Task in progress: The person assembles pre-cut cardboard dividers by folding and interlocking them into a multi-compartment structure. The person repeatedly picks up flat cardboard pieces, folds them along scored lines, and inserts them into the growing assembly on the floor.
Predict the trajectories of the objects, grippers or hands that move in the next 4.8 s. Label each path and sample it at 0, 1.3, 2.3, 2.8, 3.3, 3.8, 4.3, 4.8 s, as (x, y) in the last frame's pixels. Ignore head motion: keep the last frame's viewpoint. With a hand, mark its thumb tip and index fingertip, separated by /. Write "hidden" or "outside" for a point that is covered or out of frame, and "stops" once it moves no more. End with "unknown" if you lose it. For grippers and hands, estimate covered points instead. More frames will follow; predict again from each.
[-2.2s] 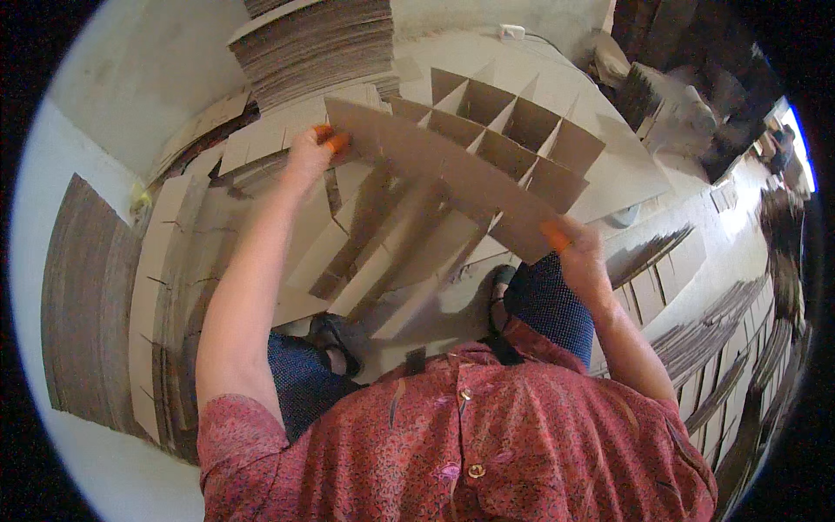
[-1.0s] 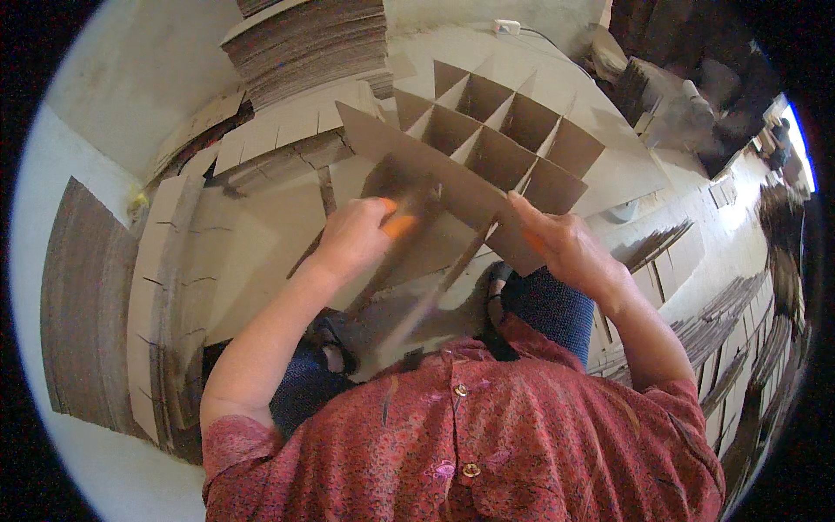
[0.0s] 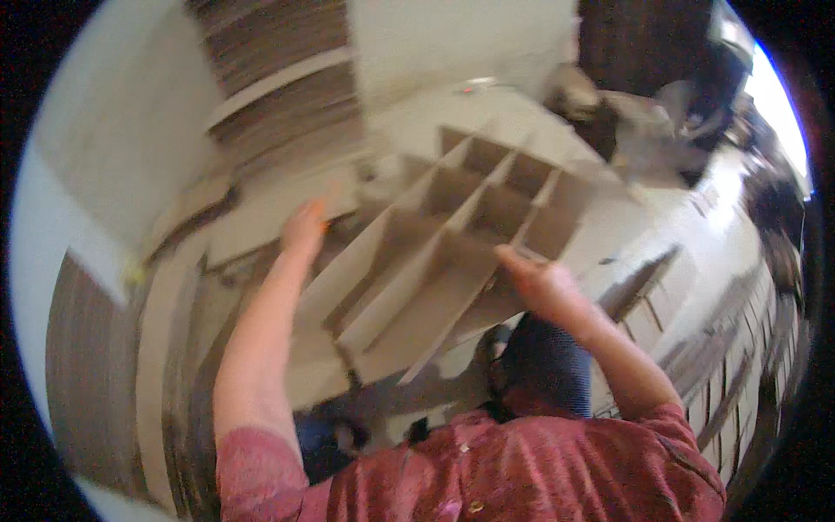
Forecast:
cardboard divider grid: (450, 228) (467, 221) (467, 233) (449, 257) (453, 264) (502, 278) (752, 260) (641, 319)
short slotted cardboard strip: (280, 215) (407, 253) (414, 272) (409, 295) (415, 294) hidden hidden hidden
left hand: (328, 219)/(321, 199) (391, 383)/(388, 365) (390, 374)/(390, 362) (374, 369)/(371, 353) (324, 331)/(300, 310) (472, 395)/(486, 366) (440, 391)/(442, 379) (425, 396)/(430, 385)
right hand: (526, 282)/(507, 246) (530, 307)/(525, 295) (513, 317)/(511, 315) (489, 323)/(489, 320) (544, 270)/(570, 233) (513, 318)/(510, 284) (695, 304)/(728, 283) (612, 326)/(629, 326)

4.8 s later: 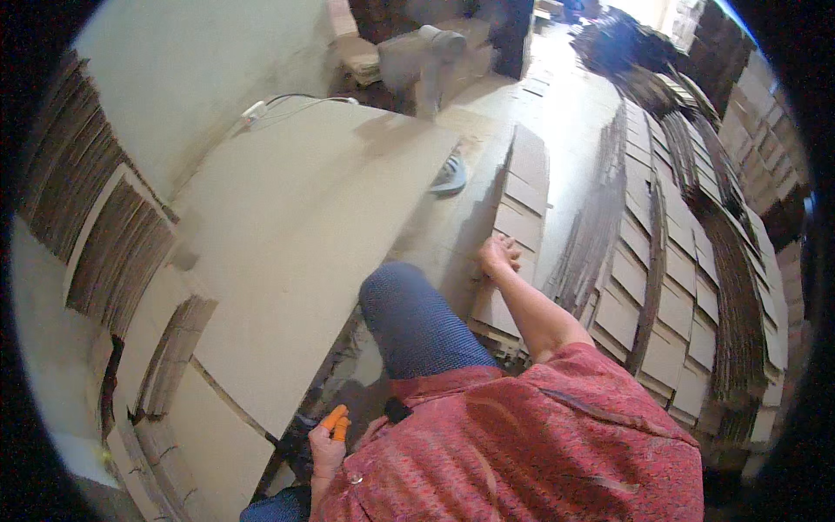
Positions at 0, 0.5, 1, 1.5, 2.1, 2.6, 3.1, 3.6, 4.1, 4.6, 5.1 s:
short slotted cardboard strip: (150, 333) (150, 333) (151, 327) (183, 374) (285, 354) (289, 364) (288, 359) (291, 361) (291, 379) (198, 379) (208, 375)
long slotted cardboard strip: (130, 476) (130, 476) (130, 476) (130, 476) outside (141, 482) (128, 462) (190, 464) (198, 472) (262, 511) (268, 501)
left hand: (344, 418)/(342, 406) (192, 333)/(168, 319) (175, 307)/(169, 304) (222, 339)/(218, 325) (153, 483)/(140, 492) (158, 496)/(153, 500) (143, 490)/(146, 494) (219, 471)/(216, 469) (202, 474)/(200, 475) (251, 436)/(237, 418) (292, 437)/(284, 416)
right hand: (492, 251)/(510, 240) (479, 259)/(489, 235) (367, 313)/(359, 298) (356, 320)/(348, 315) (357, 324)/(348, 322) (345, 341)/(345, 345) (341, 347)/(338, 345) (343, 347)/(344, 345) (352, 359)/(352, 361) (314, 361)/(310, 352) (318, 348)/(317, 343)

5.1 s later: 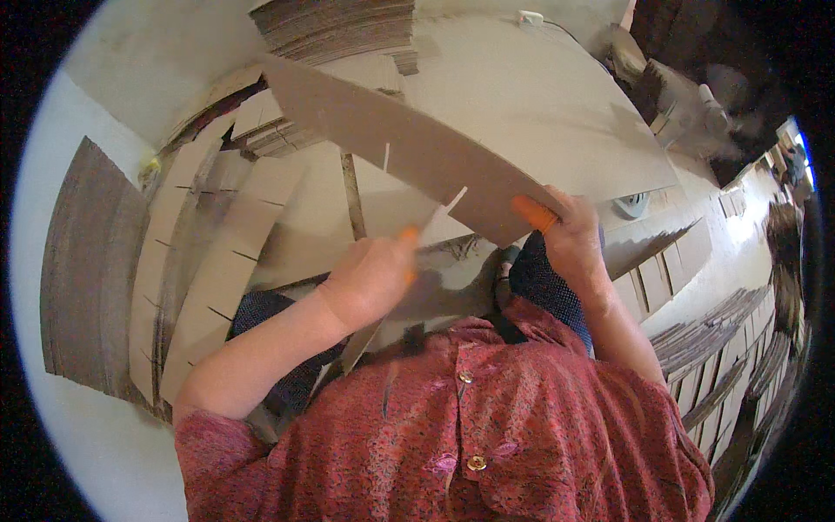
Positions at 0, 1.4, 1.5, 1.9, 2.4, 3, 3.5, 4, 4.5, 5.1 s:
short slotted cardboard strip: (404, 144) (367, 163) (375, 166) (424, 191) (400, 178) (421, 180) (497, 129) (514, 92) (535, 77) (535, 77)
long slotted cardboard strip: (385, 294) (389, 306) (396, 306) (405, 322) (410, 316) (425, 294) (467, 224) (481, 184) (520, 193) (520, 193)
long slotted cardboard strip: (232, 261) (320, 300) (330, 305) (375, 285) (377, 281) (385, 260) (438, 207) (452, 182) (438, 190) (438, 190)
long slotted cardboard strip: hidden (244, 250) (244, 250) (244, 256) (242, 294) (319, 258) (403, 168) (435, 137) (449, 140) (449, 140)
short slotted cardboard strip: (318, 90) (318, 90) (318, 90) (318, 90) (318, 90) (318, 90) (318, 95) (316, 93) (486, 103) (546, 79)
left hand: (403, 265)/(411, 242) (354, 207)/(345, 211) (374, 212)/(365, 217) (301, 226)/(280, 217) (274, 216)/(263, 225) (378, 167)/(360, 182) (360, 116)/(342, 87) (342, 93)/(341, 92) (478, 177)/(492, 148) (372, 188)/(373, 178)
right hand: (522, 209)/(521, 205) (471, 212)/(444, 175) (470, 213)/(444, 177) (489, 208)/(466, 179) (496, 225)/(472, 191) (498, 212)/(476, 186) (540, 143)/(523, 122) (536, 96)/(542, 74) (570, 127)/(554, 120) (631, 166)/(623, 153)

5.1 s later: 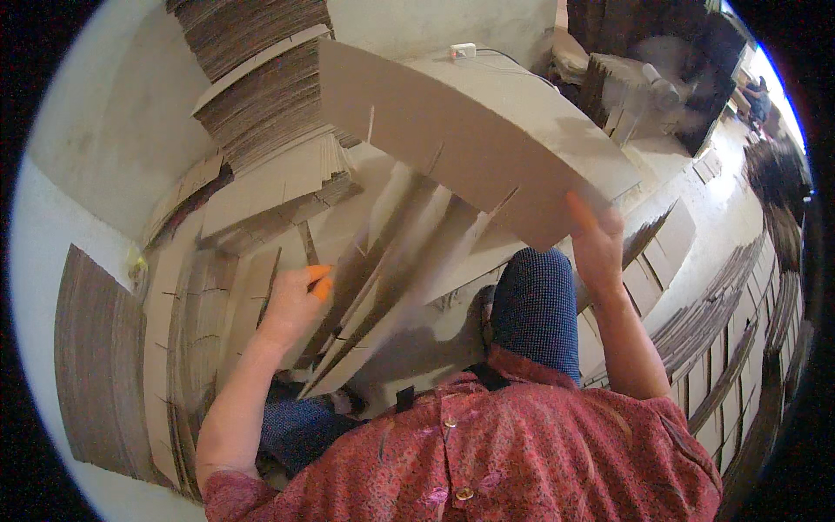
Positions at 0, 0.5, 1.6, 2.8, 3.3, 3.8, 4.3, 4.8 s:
long slotted cardboard strip: (411, 287) (411, 287) (411, 287) (440, 293) (442, 286) stops
long slotted cardboard strip: (359, 248) (359, 248) (359, 248) (343, 245) (332, 255) stops
short slotted cardboard strip: (457, 144) (448, 179) (445, 206) (435, 196) (429, 167) (439, 165) (448, 163) (448, 163)
short slotted cardboard strip: (271, 187) (271, 187) (271, 187) (270, 183) (265, 191) (373, 193) (405, 188) (419, 198)
left hand: (327, 282)/(328, 271) (319, 281)/(318, 269) (407, 241)/(390, 242) (314, 197)/(293, 180) (283, 192)/(286, 188) (408, 257)/(420, 227) (325, 144)/(317, 132) (336, 181)/(322, 169)
right hand: (571, 200)/(560, 189) (549, 220)/(544, 213) (530, 249)/(530, 246) (513, 217)/(494, 189) (479, 198)/(479, 169) (478, 176)/(466, 170) (514, 246)/(512, 237) (520, 240)/(516, 233)

